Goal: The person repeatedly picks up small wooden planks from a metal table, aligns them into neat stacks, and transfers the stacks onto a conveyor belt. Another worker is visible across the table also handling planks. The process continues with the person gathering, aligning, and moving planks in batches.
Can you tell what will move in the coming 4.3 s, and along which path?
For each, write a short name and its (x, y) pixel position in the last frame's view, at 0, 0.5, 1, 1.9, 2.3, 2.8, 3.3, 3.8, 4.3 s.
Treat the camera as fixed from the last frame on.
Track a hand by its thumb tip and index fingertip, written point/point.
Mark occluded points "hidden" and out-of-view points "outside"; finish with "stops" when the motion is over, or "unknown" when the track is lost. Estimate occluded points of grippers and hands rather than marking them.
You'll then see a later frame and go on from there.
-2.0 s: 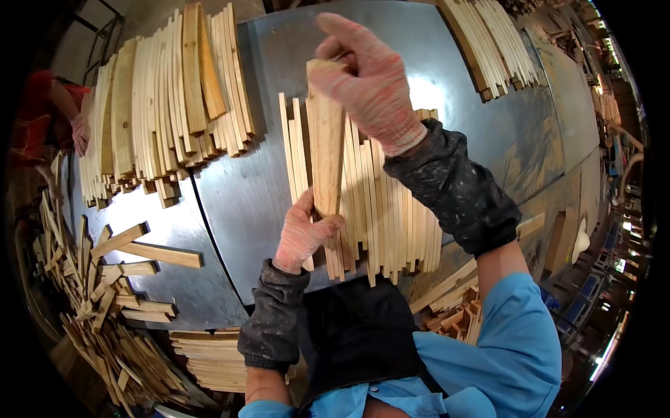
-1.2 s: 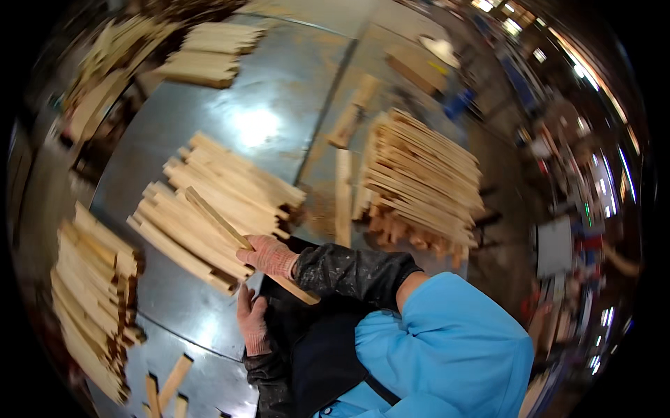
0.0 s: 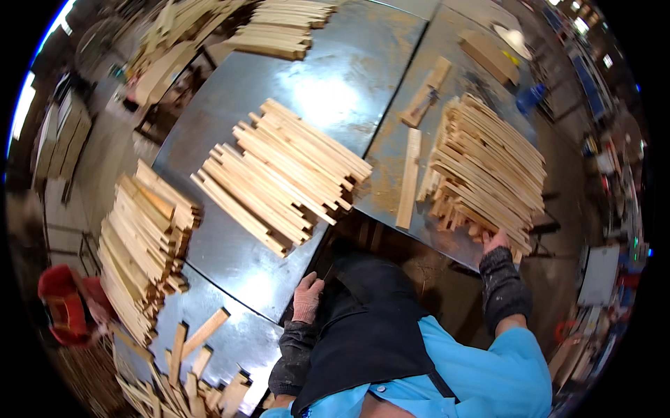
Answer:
large batch of wooden planks: (283, 176) (283, 176) (283, 176) (275, 175) (273, 177) (276, 173) (277, 174) (272, 175) (267, 167)
left hand: (321, 281)/(317, 273) (326, 286)/(321, 279) (323, 294)/(317, 289) (289, 253)/(281, 257) (291, 246)/(281, 248) (303, 266)/(303, 270) (346, 233)/(349, 239) (337, 229)/(345, 236) (358, 220)/(361, 228)
right hand: (492, 230)/(496, 227) (472, 228)/(467, 233) (386, 224)/(385, 224) (365, 171)/(366, 170) (370, 177)/(370, 176) (360, 158)/(364, 143) (337, 143)/(347, 137) (322, 152)/(328, 143) (304, 134)/(304, 124)

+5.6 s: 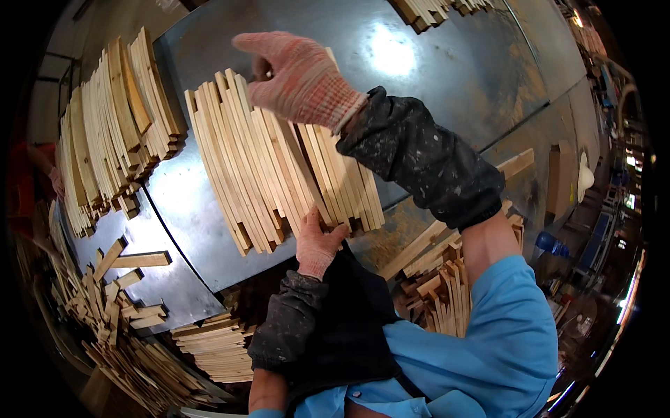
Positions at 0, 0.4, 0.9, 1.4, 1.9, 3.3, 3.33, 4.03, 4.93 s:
small bundle of wooden planks: (293, 162) (262, 190) (184, 272) (183, 293) (227, 292) (238, 300) (238, 300) (239, 288) (221, 299)
wooden plank: hidden hidden hidden hidden hidden (296, 161) (295, 160) (293, 206) hidden
left hand: (342, 228)/(323, 211) (319, 248)/(316, 242) (222, 286)/(224, 273) (219, 296)/(216, 290) (251, 309)/(253, 307) (260, 319)/(262, 314) (260, 319)/(262, 314) (263, 314)/(264, 304) (245, 315)/(246, 303)
right hand: (255, 86)/(247, 43) (298, 122)/(299, 67) (359, 224)/(362, 209) (332, 255)/(337, 237) (326, 276)/(328, 259) (302, 235)/(312, 208) (302, 234)/(312, 206) (326, 262)/(328, 247) (286, 320)/(276, 301)

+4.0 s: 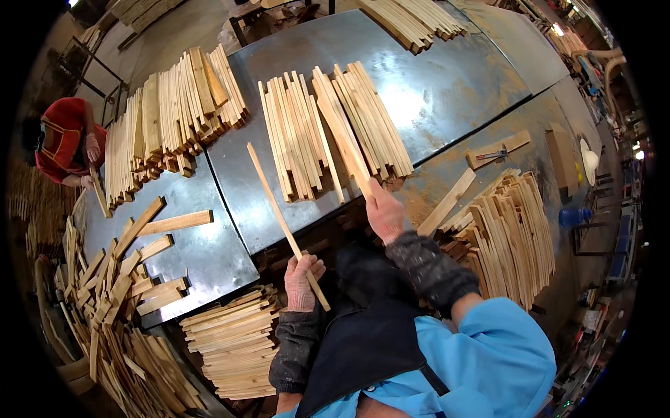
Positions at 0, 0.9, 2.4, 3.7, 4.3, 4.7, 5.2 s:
small bundle of wooden planks: (285, 228) (265, 235) (289, 206) (348, 167) stops
left hand: (306, 257)/(307, 253) (286, 255)/(288, 250) (309, 230)/(309, 228) (371, 187)/(367, 184) (366, 198)/(356, 194) stops
right hand: (370, 197)/(371, 180) (331, 261)/(322, 237) (401, 172)/(411, 181) (394, 218)/(390, 205) (397, 173)/(395, 157) (398, 170)/(395, 148) (380, 227)/(377, 196)

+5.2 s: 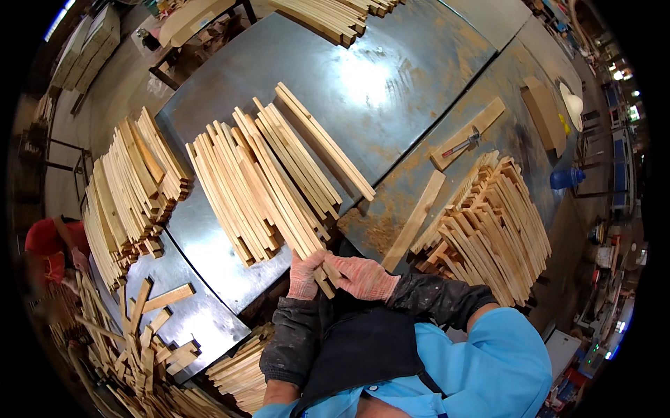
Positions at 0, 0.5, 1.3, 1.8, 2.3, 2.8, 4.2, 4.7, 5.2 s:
small bundle of wooden planks: (287, 225) (265, 248) (242, 260) (243, 258) (249, 253) (257, 249) (258, 239) (255, 233) (255, 243)
narrow stack of wooden planks: (327, 141) (315, 129) (311, 134) (312, 124) (322, 134) stops
left hand: (320, 252)/(314, 240) (306, 283)/(297, 270) (282, 292)/(274, 281) (283, 290)/(274, 280) (288, 285)/(278, 275) (295, 281)/(285, 273) (288, 262)/(276, 256) (280, 263)/(264, 262) (276, 262)/(265, 257)
right hand: (337, 282)/(327, 252) (349, 173)/(359, 154) (332, 187)/(345, 153) (339, 174)/(347, 141) (321, 185)/(325, 163) (318, 188)/(325, 179) (300, 287)/(295, 257) (293, 262)/(291, 254) (285, 255)/(291, 234)

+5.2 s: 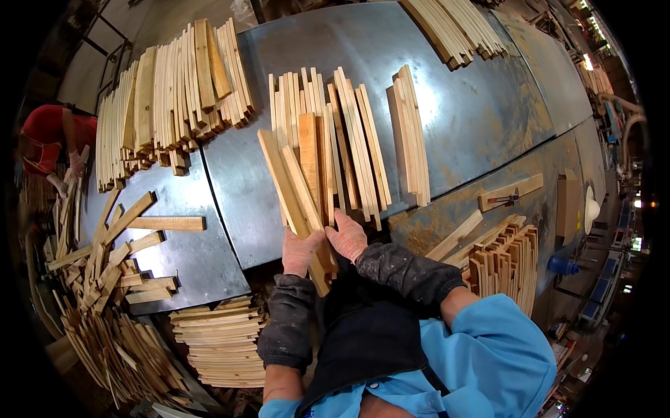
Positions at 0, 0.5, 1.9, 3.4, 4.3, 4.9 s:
small bundle of wooden planks: (300, 204) (285, 208) (234, 221) (233, 221) (233, 216) (229, 265)
wooden plank: hidden hidden (326, 153) (328, 181) hidden hidden
left hand: (318, 232)/(304, 222) (302, 259)/(293, 239) (255, 249)/(227, 244) (255, 247)/(229, 245) (257, 236)/(214, 232) (249, 282)/(229, 269)
right hand: (328, 228)/(338, 210) (312, 236)/(313, 219) (313, 222)/(327, 207) (350, 248)/(353, 232) (275, 291)/(264, 272) (324, 267)/(319, 254)

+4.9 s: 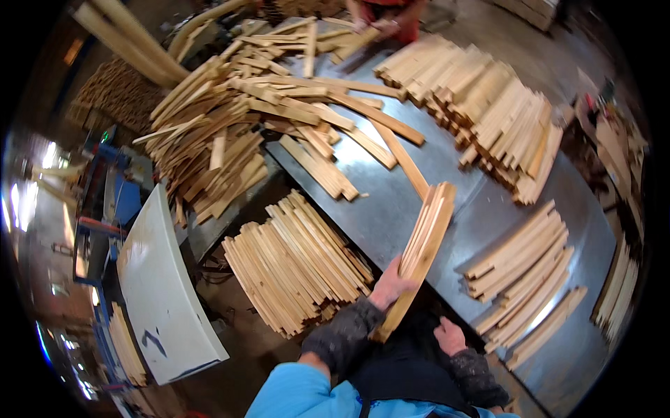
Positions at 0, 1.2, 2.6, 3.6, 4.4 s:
large batch of wooden planks: (520, 274) (520, 274) (529, 280) (400, 297) (208, 363)
left hand: (417, 283)/(407, 256) (412, 263)/(413, 262) (517, 272)/(511, 251) (358, 345)/(340, 309) (205, 383)/(201, 377)
right hand: (436, 329)/(441, 319) (443, 337)/(447, 331) (537, 303)/(537, 311) (456, 301)/(464, 287) (206, 347)/(217, 329)

